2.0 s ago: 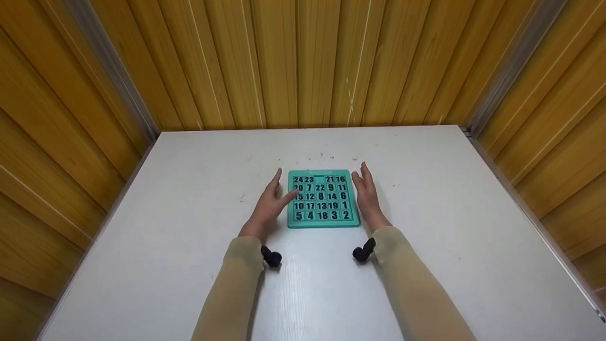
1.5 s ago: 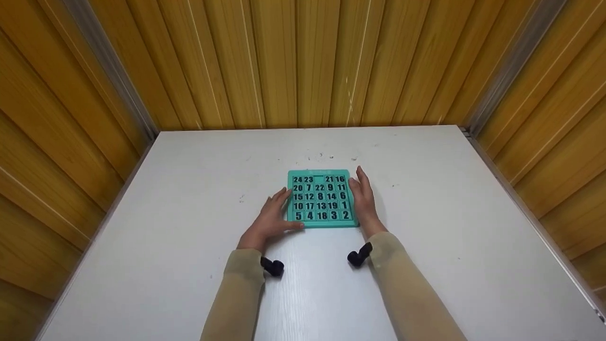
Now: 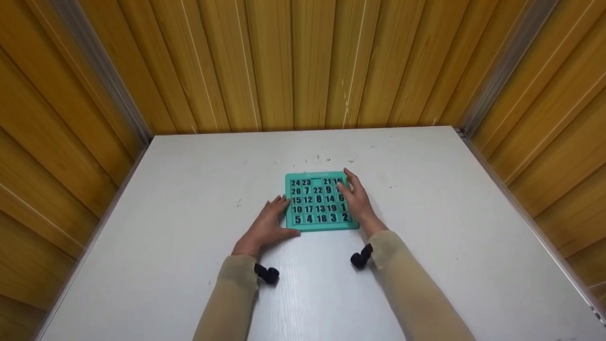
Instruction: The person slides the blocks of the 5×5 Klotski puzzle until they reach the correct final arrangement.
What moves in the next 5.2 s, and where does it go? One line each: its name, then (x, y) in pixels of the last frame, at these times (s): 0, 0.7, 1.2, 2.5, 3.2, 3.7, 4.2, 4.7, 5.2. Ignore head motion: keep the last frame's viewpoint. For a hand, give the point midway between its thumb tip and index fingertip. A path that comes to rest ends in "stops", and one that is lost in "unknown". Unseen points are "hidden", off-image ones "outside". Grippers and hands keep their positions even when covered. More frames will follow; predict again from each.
right hand: (346, 179) (317, 200) (316, 202) (315, 194) unknown

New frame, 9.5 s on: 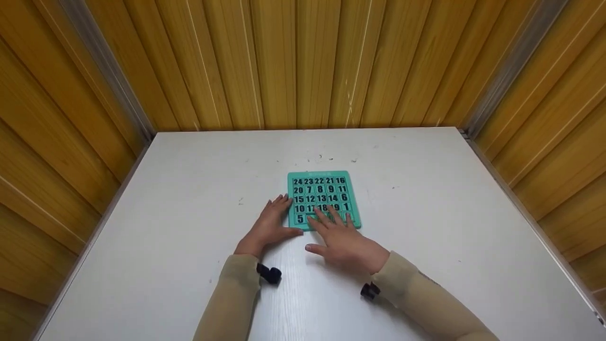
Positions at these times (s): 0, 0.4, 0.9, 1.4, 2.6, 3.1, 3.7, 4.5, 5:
teal tile number 5: (300, 219) (301, 218) (307, 218) (312, 219) hidden (313, 219) stops

